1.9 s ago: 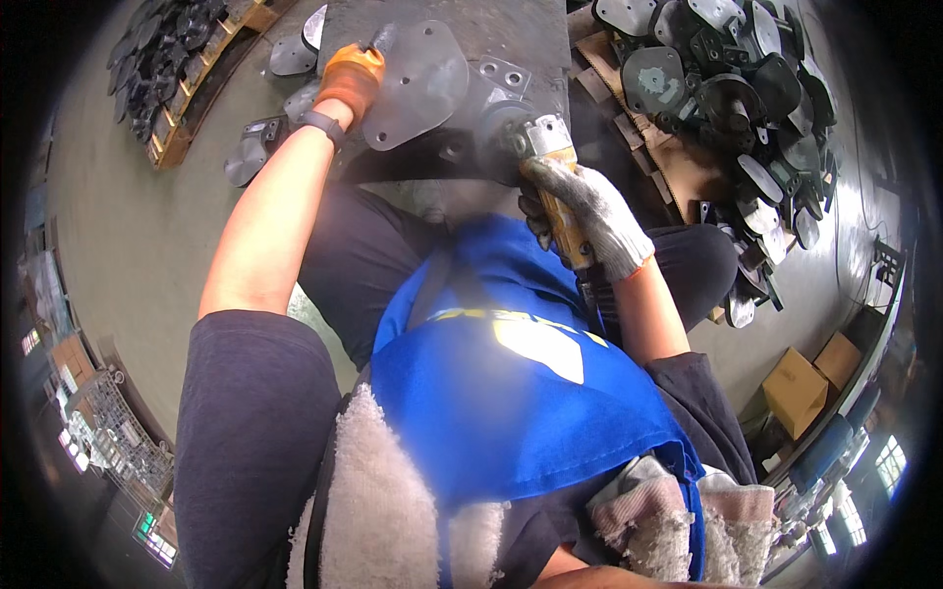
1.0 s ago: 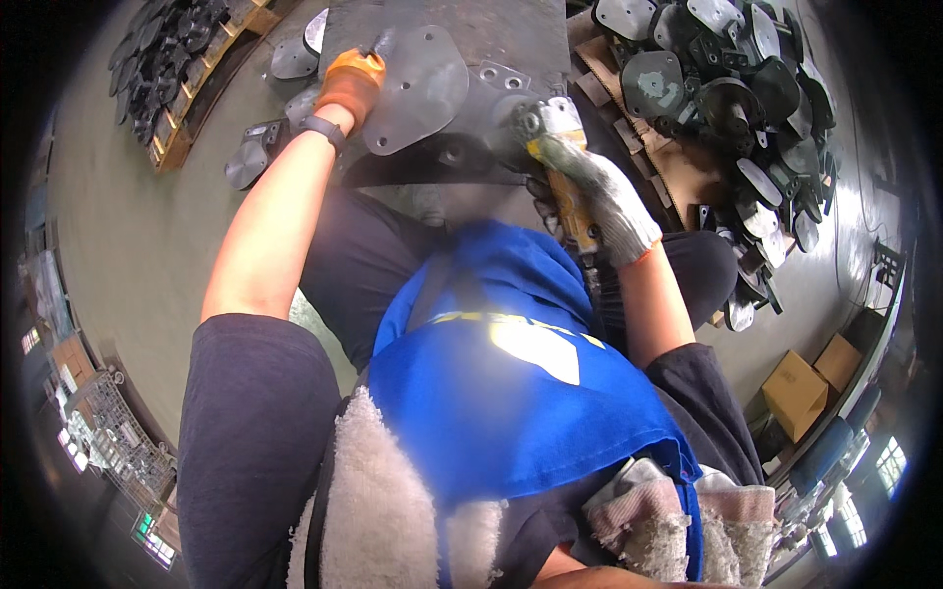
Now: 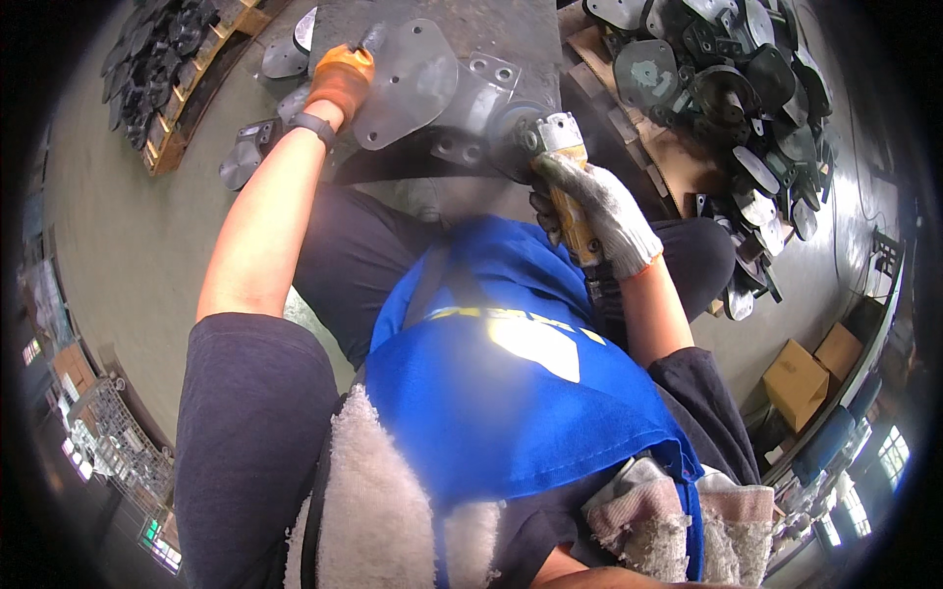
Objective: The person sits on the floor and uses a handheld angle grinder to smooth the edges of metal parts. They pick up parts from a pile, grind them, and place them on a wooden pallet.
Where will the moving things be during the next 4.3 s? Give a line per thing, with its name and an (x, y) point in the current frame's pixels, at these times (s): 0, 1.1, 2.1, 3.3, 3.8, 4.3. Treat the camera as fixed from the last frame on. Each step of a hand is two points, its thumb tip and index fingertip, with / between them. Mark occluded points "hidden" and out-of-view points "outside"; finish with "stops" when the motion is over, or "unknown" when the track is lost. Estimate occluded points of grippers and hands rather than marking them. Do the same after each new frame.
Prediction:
yellow angle grinder: (563, 177) (538, 171) (624, 185) (664, 229) (648, 228) (734, 302)
metal bracket with oval plate: (418, 94) (413, 94) (436, 87) (292, 176) (285, 159) hidden
left hand: (364, 50)/(357, 62) (361, 48)/(351, 62) (392, 64)/(380, 63) (285, 152)/(277, 160) (221, 117)/(216, 128) outside
right hand: (556, 161)/(542, 175) (519, 168)/(522, 192) (624, 167)/(601, 165) (658, 214)/(644, 208) (637, 223)/(623, 221) (752, 286)/(737, 273)

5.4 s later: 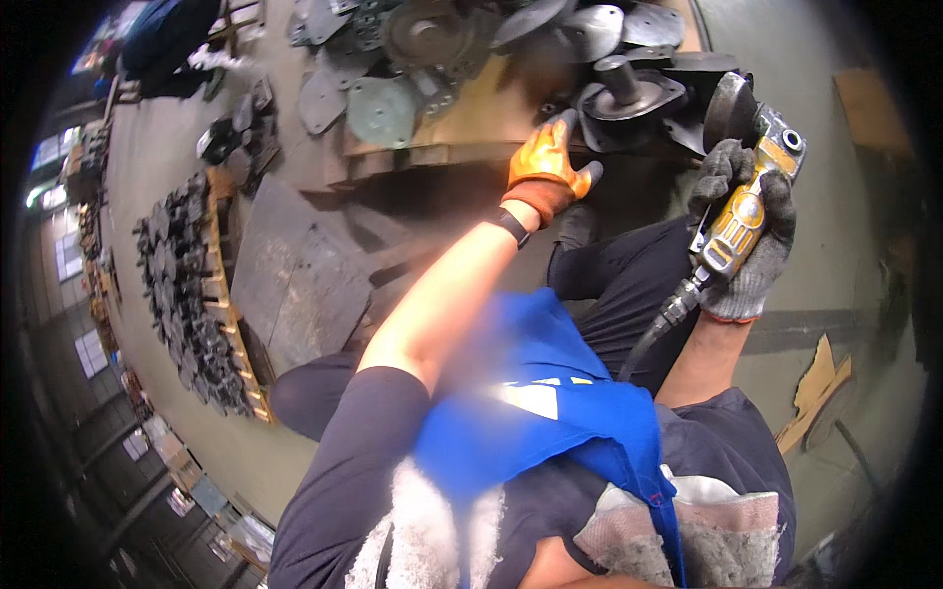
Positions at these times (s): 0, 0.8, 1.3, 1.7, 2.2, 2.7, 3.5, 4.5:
yellow angle grinder: (748, 191) (753, 189) (732, 173) (683, 166) (499, 245) (336, 261) (289, 294) (280, 284)
metal bracket with oval plate: (626, 100) (615, 68) (591, 39) (320, 220) (303, 286) (316, 273) (323, 269) (304, 293)
left hand: (593, 171)/(562, 118) (614, 106)/(603, 80) (578, 72)/(554, 43) (290, 188)/(288, 191) (269, 289)/(278, 287) (265, 272)/(276, 278) (254, 261)/(268, 265) (256, 277)/(268, 275)
right hand: (780, 183)/(742, 167) (779, 181)/(740, 164) (756, 155)/(714, 136) (697, 136)/(653, 119) (485, 249)/(469, 239) (323, 273)/(330, 273) (283, 314)/(300, 301) (270, 299)/(291, 291)

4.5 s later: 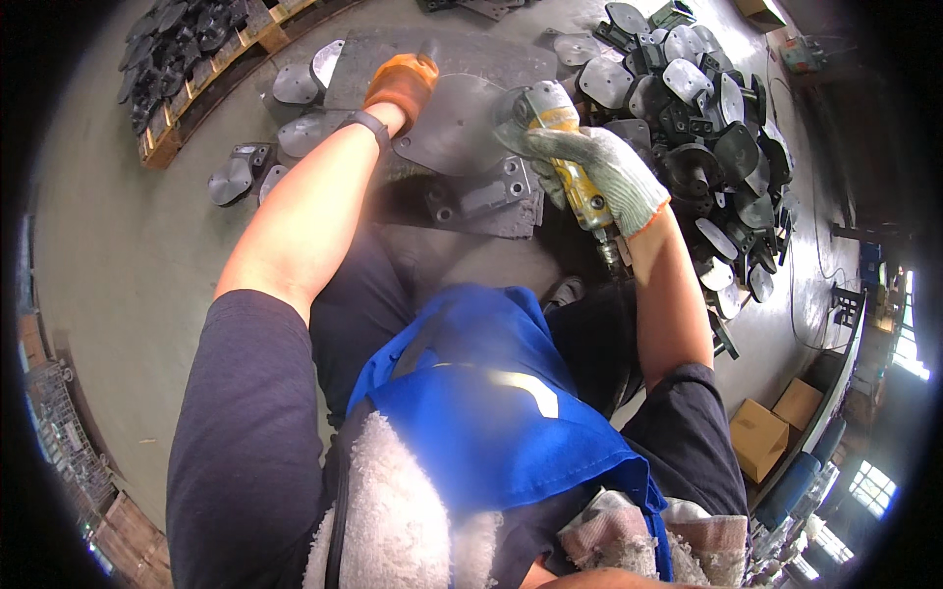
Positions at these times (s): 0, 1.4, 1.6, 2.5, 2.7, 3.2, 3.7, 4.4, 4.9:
yellow angle grinder: (561, 147) (563, 154) (574, 174) (563, 149) (577, 165) (573, 163) (587, 201) (556, 179) (558, 159)
left hand: (428, 60)/(420, 70) (426, 55)/(412, 67) (430, 53)/(417, 66) (429, 45)/(413, 69) (430, 45)/(412, 69) (423, 42)/(401, 65) (554, 259)/(561, 234) (538, 258)/(562, 232) (535, 243)/(565, 212)
right hand: (538, 136)/(537, 154) (540, 134)/(537, 154) (557, 144)/(544, 162) (544, 122)/(529, 148) (558, 135)/(541, 151) (555, 137)/(546, 152) (573, 187)/(558, 194) (534, 188)/(529, 190) (535, 161)/(530, 168)

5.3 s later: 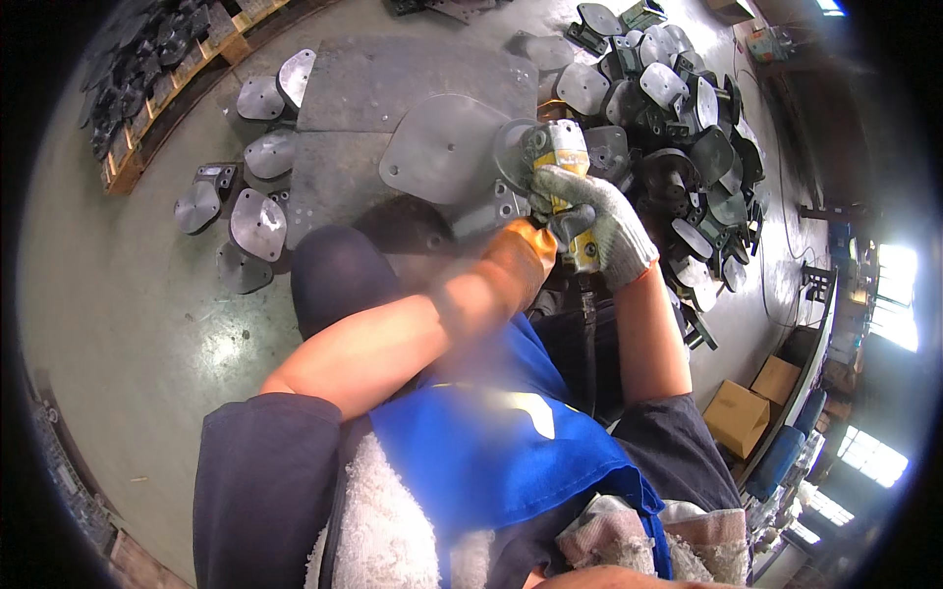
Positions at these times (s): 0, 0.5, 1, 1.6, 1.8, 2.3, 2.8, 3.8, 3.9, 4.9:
yellow angle grinder: (561, 177) (552, 151) (553, 149) (549, 160) (577, 198) (560, 279) (542, 280) (521, 258) (519, 254) (570, 257)
metal bracket with oval plate: (448, 161) (448, 161) (448, 161) (448, 161) (448, 161) (444, 144) (413, 125) (421, 128) (422, 127) (430, 129)
left hand: (532, 265)/(550, 243) (537, 232)/(542, 213) (538, 230)/(539, 217) (540, 237)/(541, 218) (557, 267)/(565, 247) (457, 70)/(431, 50) (402, 65)/(383, 62) (417, 64)/(391, 61) (418, 63)/(391, 60) (398, 89)/(394, 86)
right hand: (550, 171)/(539, 175) (534, 149)/(516, 155) (540, 144)/(528, 151) (536, 155)/(523, 158) (570, 192)/(557, 190) (544, 293)/(541, 290) (517, 305)/(521, 298) (496, 283)/(504, 284) (496, 280)/(502, 281) (546, 268)/(546, 272)

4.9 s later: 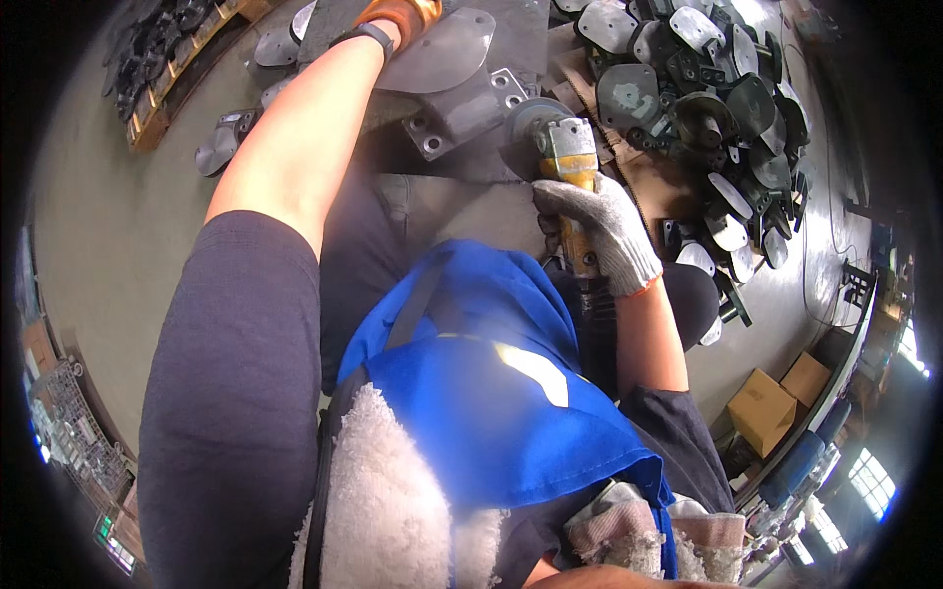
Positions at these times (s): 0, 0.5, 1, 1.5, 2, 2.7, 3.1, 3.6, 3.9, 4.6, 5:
yellow angle grinder: (570, 174) (509, 188) (508, 199) (536, 205) (513, 189) (503, 173) (527, 195) (537, 187) (522, 183) (525, 183) (529, 185)
right hand: (540, 182)/(544, 191) (480, 210)/(494, 211) (479, 225)/(494, 224) (503, 214)/(516, 226) (484, 206)/(500, 218) (475, 197)/(493, 210) (496, 210)/(512, 222) (503, 188)/(512, 205) stops

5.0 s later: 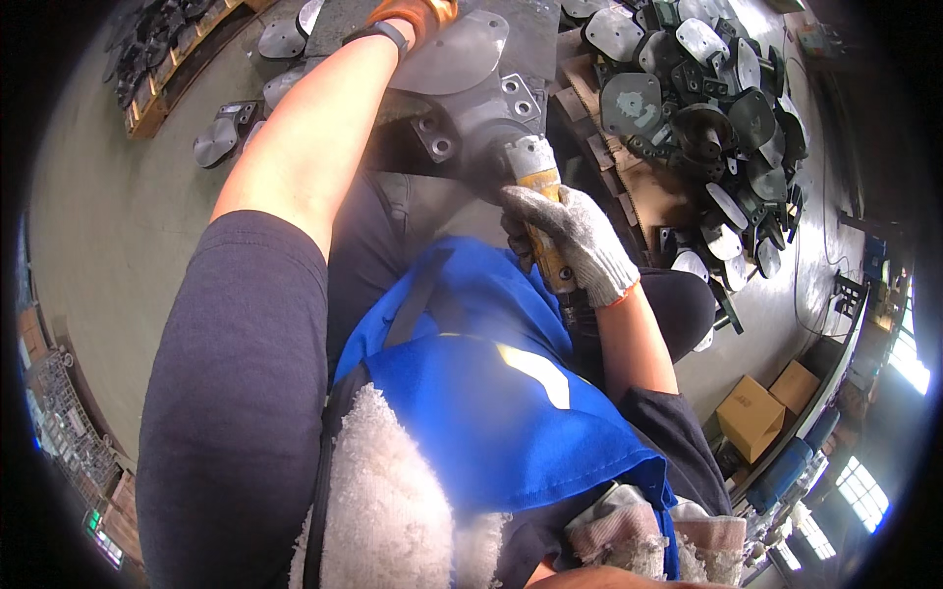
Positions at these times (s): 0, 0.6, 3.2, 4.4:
yellow angle grinder: (536, 191) (539, 165) (546, 188) (544, 185)
right hand: (507, 192)/(514, 211) (517, 163)/(516, 187) (517, 189)/(523, 215) (516, 185)/(518, 205)

